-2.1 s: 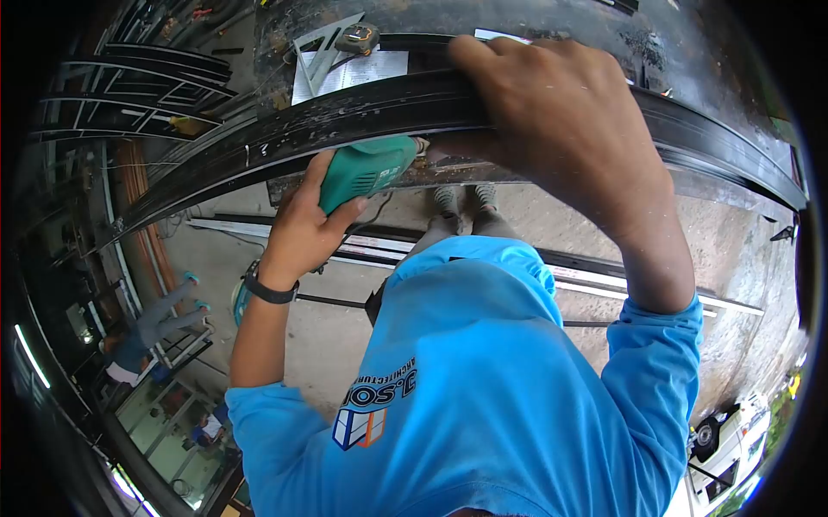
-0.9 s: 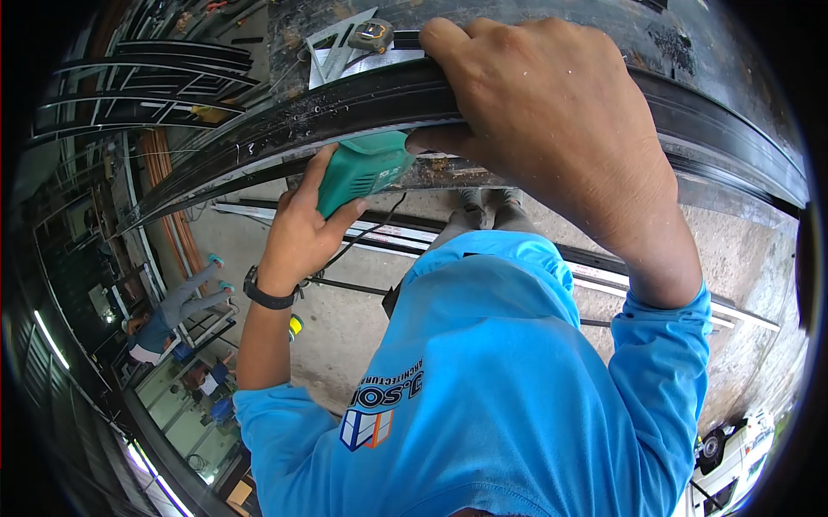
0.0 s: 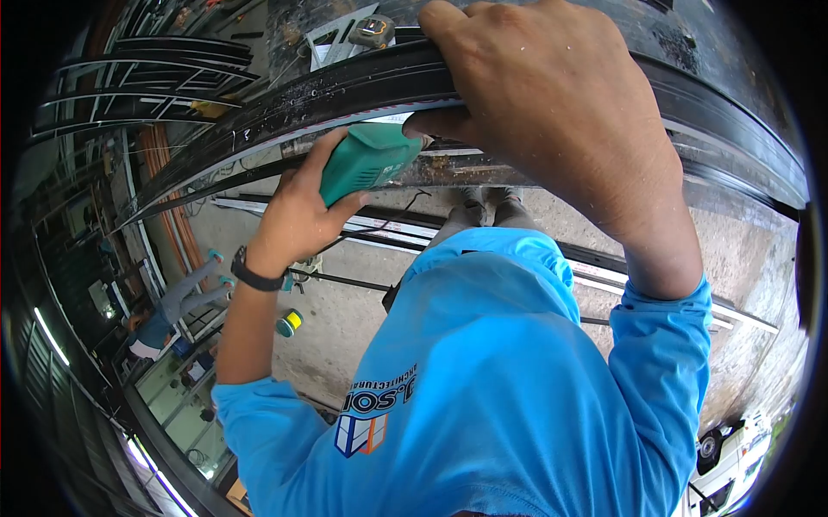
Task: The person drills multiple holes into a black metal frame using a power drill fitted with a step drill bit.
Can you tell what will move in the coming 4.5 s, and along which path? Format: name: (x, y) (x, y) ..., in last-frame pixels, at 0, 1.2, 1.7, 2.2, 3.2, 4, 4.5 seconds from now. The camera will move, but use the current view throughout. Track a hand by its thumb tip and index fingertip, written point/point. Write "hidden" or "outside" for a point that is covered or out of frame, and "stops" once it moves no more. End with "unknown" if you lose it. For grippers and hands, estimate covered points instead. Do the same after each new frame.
green corded power drill: (364, 162) (349, 173) (383, 163) (376, 157) (381, 146) (386, 146) (382, 140)
left hand: (364, 195)/(345, 133) (377, 174)/(366, 159) (391, 188)/(370, 124) (370, 186)/(359, 120) (387, 173)/(377, 111) (387, 180)/(374, 109) (383, 174)/(371, 105)
right hand: (458, 68)/(484, 52) (451, 139)/(474, 76) (476, 104)/(497, 84) (464, 92)/(482, 72) (473, 79)/(484, 66) (476, 59)/(486, 48) (494, 53)/(503, 42)

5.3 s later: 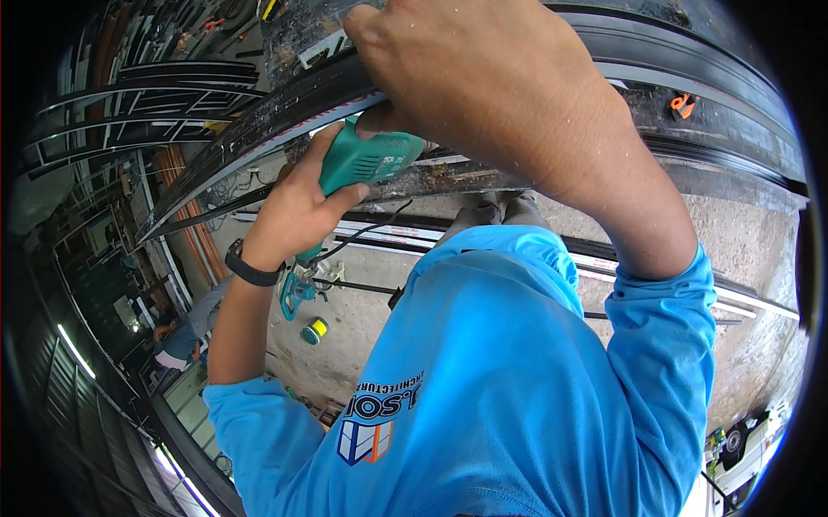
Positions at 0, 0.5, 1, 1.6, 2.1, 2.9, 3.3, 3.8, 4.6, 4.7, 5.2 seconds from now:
green corded power drill: (358, 158) (363, 162) (370, 172) (354, 189) (363, 234) (82, 378) (83, 320) (98, 257) (103, 271) (95, 273) (83, 431)
left hand: (362, 191)/(341, 126) (369, 185)/(345, 125) (381, 193)/(357, 143) (379, 199)/(363, 167) (365, 277)/(345, 204) (102, 393)/(56, 322) (93, 335)/(60, 276) (99, 282)/(66, 220) (107, 274)/(72, 213) (108, 274)/(72, 213) unknown
right hand: (413, 70)/(422, 55) (407, 82)/(416, 66) (410, 109)/(418, 81) (414, 166)/(432, 134) (410, 192)/(445, 137) unknown

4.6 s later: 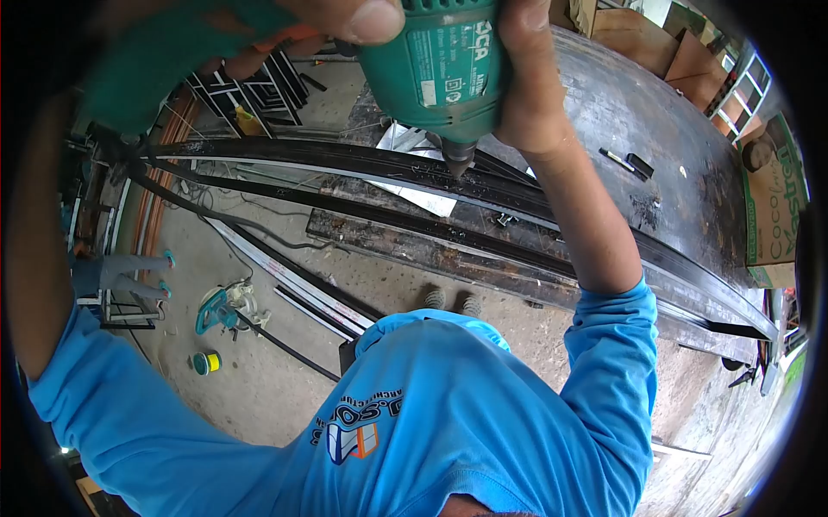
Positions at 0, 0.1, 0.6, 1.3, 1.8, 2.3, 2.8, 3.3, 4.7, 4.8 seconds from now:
green corded power drill: (424, 65) (428, 58) (452, 31) (459, 60) (461, 62) (457, 54) (426, 286) (583, 312) (635, 286) (641, 286)

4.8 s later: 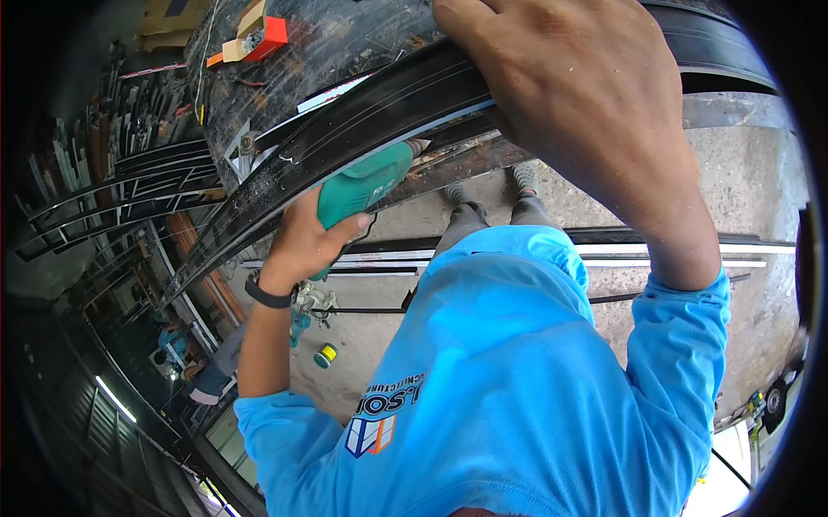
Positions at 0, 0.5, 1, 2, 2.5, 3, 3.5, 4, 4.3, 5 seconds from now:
green corded power drill: (357, 189) (368, 170) (371, 170) (362, 174) (372, 167) (351, 180) (355, 176) stops
left hand: (365, 220)/(344, 165) (380, 191)/(366, 168) (383, 195)/(369, 162) (373, 199)/(352, 151) (375, 202)/(361, 147) (356, 209)/(339, 158) (354, 204)/(344, 157) (356, 205)/(341, 149) (359, 209)/(338, 152) (360, 209)/(331, 150)
right hand: (478, 44)/(502, 37) (486, 45)/(520, 39) (482, 51)/(513, 40) (474, 48)/(504, 40) (469, 51)/(496, 39) (473, 41)/(506, 33) (463, 38)/(500, 35) (468, 42)/(502, 32) (461, 32)/(498, 29) (463, 19)/(500, 16)

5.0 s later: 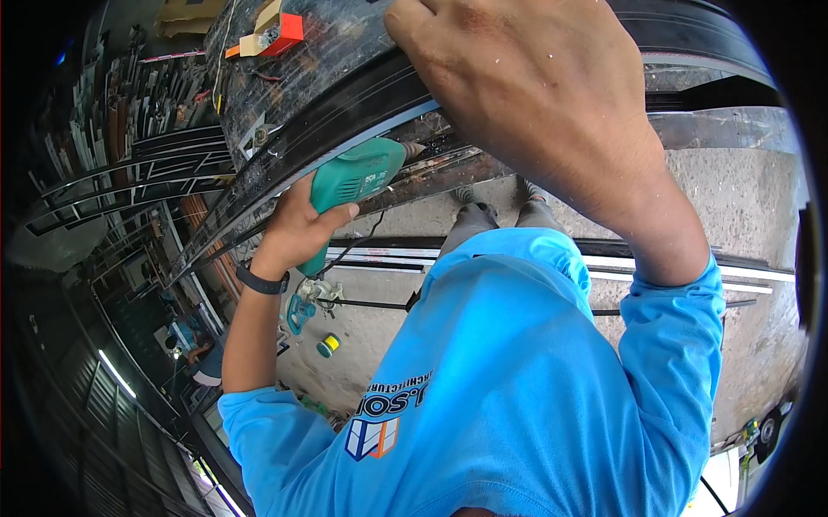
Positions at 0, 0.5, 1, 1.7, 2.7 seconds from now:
green corded power drill: (351, 177) (353, 178) (358, 180) (349, 180) (88, 458)
left hand: (355, 212)/(332, 154) (356, 205)/(343, 168) (365, 206)/(355, 168) (357, 206)/(348, 174) unknown
right hand: (428, 45)/(469, 38) (430, 56)/(478, 54) (437, 68)/(470, 62) (445, 73)/(466, 57) unknown

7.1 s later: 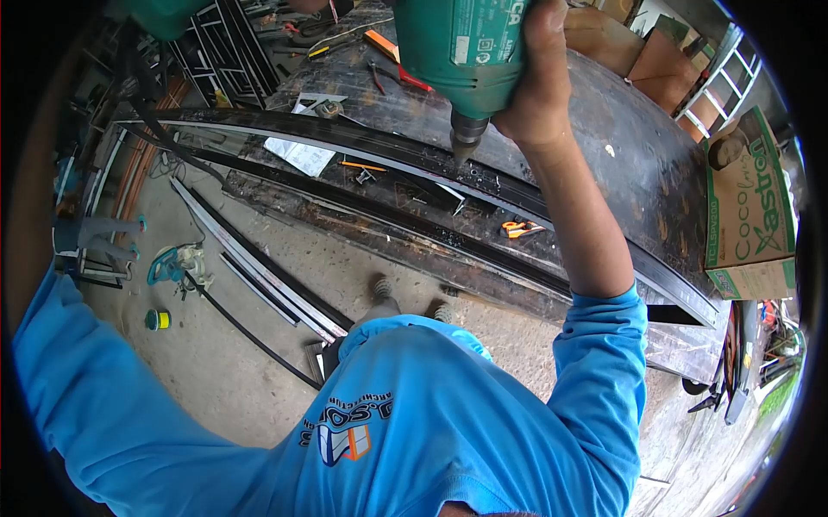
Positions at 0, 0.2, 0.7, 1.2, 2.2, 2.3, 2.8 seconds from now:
green corded power drill: (455, 41) (461, 44) (465, 51) (337, 220) (307, 272) (312, 280) hidden
left hand: (532, 2)/outside (526, 13)/outside (527, 45)/outside unknown

